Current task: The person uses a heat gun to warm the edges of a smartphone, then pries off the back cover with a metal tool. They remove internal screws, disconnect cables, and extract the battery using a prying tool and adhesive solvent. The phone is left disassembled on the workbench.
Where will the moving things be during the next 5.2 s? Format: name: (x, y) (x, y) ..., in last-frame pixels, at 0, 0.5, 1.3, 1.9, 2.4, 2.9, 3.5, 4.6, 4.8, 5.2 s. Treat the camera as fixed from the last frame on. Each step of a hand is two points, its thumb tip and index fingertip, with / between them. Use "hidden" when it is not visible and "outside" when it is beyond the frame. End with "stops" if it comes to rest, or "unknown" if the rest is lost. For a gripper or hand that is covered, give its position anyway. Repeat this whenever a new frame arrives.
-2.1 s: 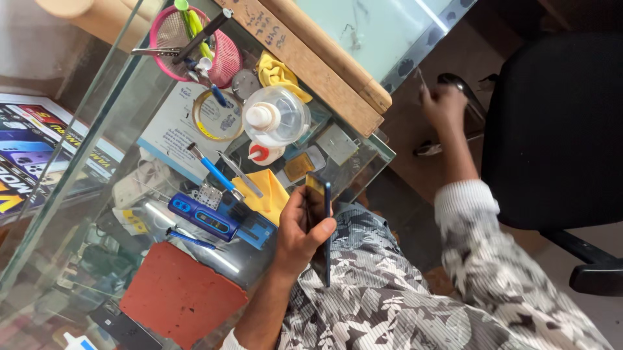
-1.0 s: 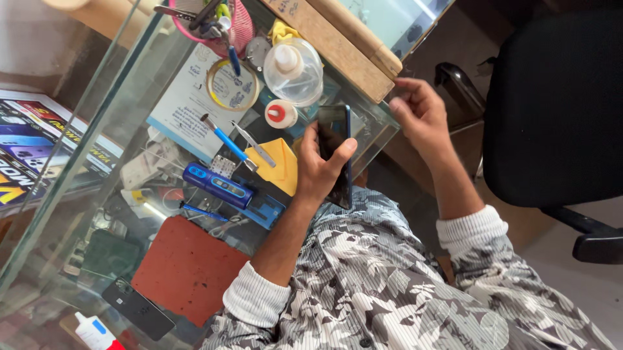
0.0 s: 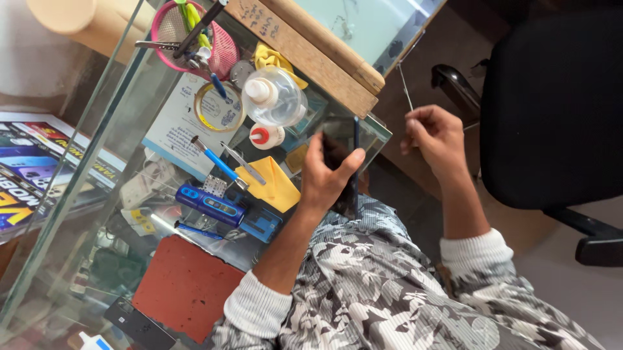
smartphone with exposed battery: (343, 160) (331, 165) (294, 173) (295, 174) (301, 175) (308, 169) (302, 188) (114, 333) (112, 329) (103, 335)
thin white cord: (405, 87) (378, 129) (358, 141) (367, 139) (368, 140) (371, 134) hidden hidden hidden hidden
left hand: (358, 153)/(343, 136) (344, 153)/(331, 141) (299, 159)/(291, 154) (305, 161)/(289, 157) (320, 163)/(287, 156) (330, 161)/(288, 152) (324, 179)/(283, 167) (116, 317)/(99, 331) (115, 314)/(99, 328) (106, 318)/(84, 334)
right hand: (408, 118)/(405, 114) (366, 196)/(352, 169) (345, 187)/(335, 164) (348, 188)/(345, 168) (354, 192)/(348, 174) (359, 188)/(348, 169) (368, 192)/(364, 180) (175, 310)/(173, 305) (171, 308)/(170, 302) (171, 305)/(173, 298)

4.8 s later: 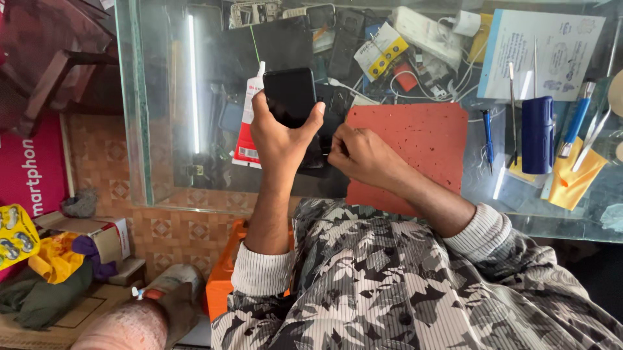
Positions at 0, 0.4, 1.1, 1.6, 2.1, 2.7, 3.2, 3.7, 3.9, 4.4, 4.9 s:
smartphone with exposed battery: (292, 109) (282, 104) (268, 139) (344, 135) (385, 139) (407, 155) (411, 164) (420, 177) (434, 196) (433, 218) (444, 178)
left hand: (320, 104)/(278, 92) (310, 98)/(263, 81) (269, 120)/(266, 117) (364, 125)/(341, 108) (419, 138)/(391, 113) (425, 153)/(406, 122) (433, 184)/(409, 131) (433, 204)/(419, 146) (433, 216)/(434, 164) (421, 239)/(444, 184) (431, 181)/(455, 130)
right hand: (335, 152)/(341, 146) (338, 150)/(347, 147) (328, 150)/(336, 135) (384, 187)/(372, 181) (408, 192)/(397, 179) (424, 170)/(423, 159) (451, 163)/(447, 154) (457, 184)/(453, 175) (467, 200)/(457, 162) (457, 212)/(450, 199) (477, 182)/(475, 167)

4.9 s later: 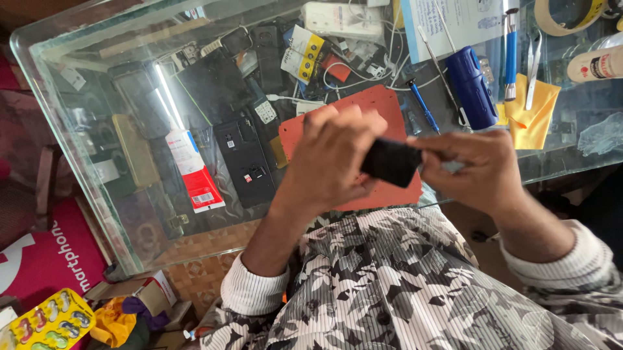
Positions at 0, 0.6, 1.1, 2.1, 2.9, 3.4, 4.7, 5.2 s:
smartphone with exposed battery: (387, 161) (329, 135) (320, 137) (196, 206) (312, 129) (334, 134) (355, 141) (387, 153)
blue-edged phone midframe: hidden hidden (309, 109) (160, 195) hidden hidden hidden hidden
left hand: (378, 167)/(368, 116) (356, 154)/(308, 116) (327, 177)/(333, 117) (234, 234)/(203, 176) (346, 158)/(263, 97) (368, 172)/(283, 95) (371, 178)/(321, 113) (364, 179)/(360, 120)
right hand: (425, 153)/(416, 139) (376, 172)/(375, 155) (383, 163)/(371, 148) (285, 179)/(288, 169) (369, 171)/(353, 152) (374, 146)/(353, 100) (392, 124)/(378, 104) (410, 145)/(386, 117)

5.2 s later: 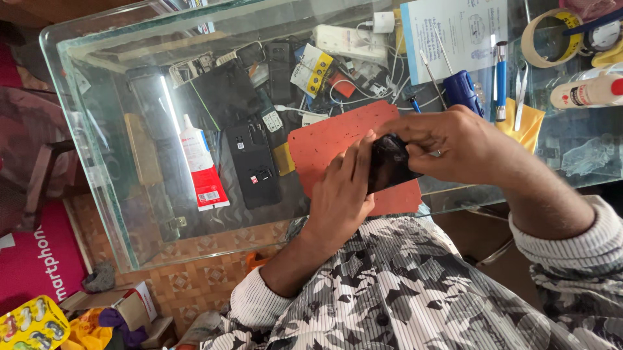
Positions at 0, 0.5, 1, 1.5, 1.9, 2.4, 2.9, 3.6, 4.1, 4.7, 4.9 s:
smartphone with exposed battery: (389, 163) (401, 179) (400, 189) (397, 182) (367, 156) (364, 158) (366, 160) (345, 182) (353, 189) (346, 191) (345, 191)
small blue screwdriver: (415, 103) (415, 103) (415, 103) (415, 103) (415, 103) (415, 103) (415, 103) (415, 103) (421, 113) stops
blue-edged phone midframe: hidden hidden hidden hidden hidden hidden hidden (336, 154) (349, 161) (342, 163) (341, 163)
left hand: (366, 189)/(366, 131) (366, 193)/(396, 146) (365, 185)/(378, 150) (361, 187)/(375, 149) (373, 197)/(343, 123) (379, 193)/(337, 129) (374, 189)/(340, 129) (337, 234)/(362, 151) (307, 170)/(356, 131) (307, 174)/(348, 130) (307, 176)/(348, 131)
right hand: (412, 156)/(390, 130) (423, 157)/(417, 148) (433, 183)/(420, 182) (419, 171)/(413, 164) (413, 160)/(389, 121) (398, 159)/(387, 134) (401, 170)/(387, 141) (417, 128)/(414, 118) (423, 124)/(430, 109) (419, 126)/(425, 108) (417, 128)/(422, 110)

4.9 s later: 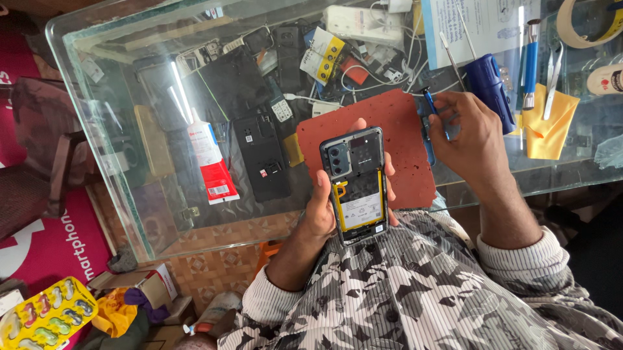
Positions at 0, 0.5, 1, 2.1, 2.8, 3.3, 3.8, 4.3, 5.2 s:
smartphone with exposed battery: (355, 185) (355, 188) (352, 179) (363, 176) (364, 176) (361, 179) (337, 175) (342, 171) (357, 171)
small blue screwdriver: (435, 109) (434, 109) (433, 107) (399, 119) (399, 115) (399, 119) (403, 119) (421, 121) (419, 102)
blue-edged phone midframe: (351, 156) (351, 158) (350, 147) (365, 146) (366, 146) (362, 149) (338, 148) (346, 142) (357, 142)
left hand: (316, 170)/(359, 122) (313, 174)/(356, 123) (312, 154)/(352, 123) (334, 141)/(382, 149) (335, 142)/(382, 146) (330, 145)/(375, 155) (319, 137)/(359, 153) (320, 134)/(362, 150) (330, 139)/(378, 152)
right hand: (434, 117)/(440, 98) (429, 116)/(436, 93) (421, 119)/(433, 90) (402, 126)/(429, 107) (389, 129)/(416, 99) (384, 146)/(407, 115) (363, 131)/(373, 104) (373, 129)/(378, 101) (378, 123)/(417, 85)

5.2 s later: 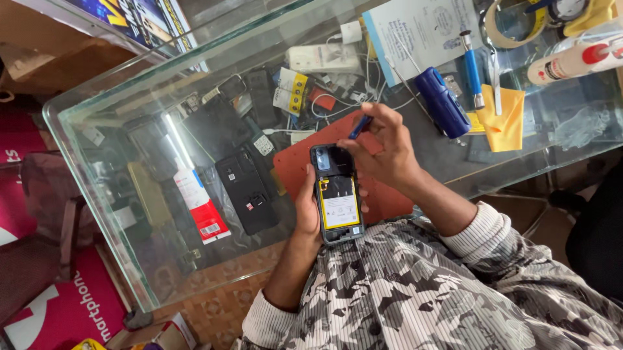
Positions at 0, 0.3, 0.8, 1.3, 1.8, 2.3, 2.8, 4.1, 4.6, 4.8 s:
smartphone with exposed battery: (337, 192) (336, 193) (337, 191) (340, 190) (345, 192) (359, 195) stops
small blue screwdriver: (359, 126) (375, 121) (340, 146) (337, 147) (332, 147) (386, 127) (363, 188) (353, 184) (347, 194) (343, 196)
blue-edged phone midframe: (332, 165) (331, 165) (333, 164) (335, 163) (339, 166) (336, 188) (335, 193) (324, 194) (332, 194) (326, 193)
left hand: (306, 166)/(353, 172) (305, 167)/(349, 163) (304, 167)/(350, 166) (303, 167)/(348, 164) (362, 212)/(334, 150) (345, 221)/(337, 150) (344, 222)/(327, 147) (337, 221)/(349, 165) (342, 221)/(330, 157) (348, 218)/(352, 172)
right hand: (346, 145)/(369, 106) (365, 134)/(394, 96) (346, 183)/(334, 137) (346, 177)/(335, 137) (345, 182)/(341, 137) (371, 145)/(369, 137) (367, 190)/(343, 176) (352, 195)/(351, 179) (356, 197)/(349, 178) (362, 195)/(350, 181)

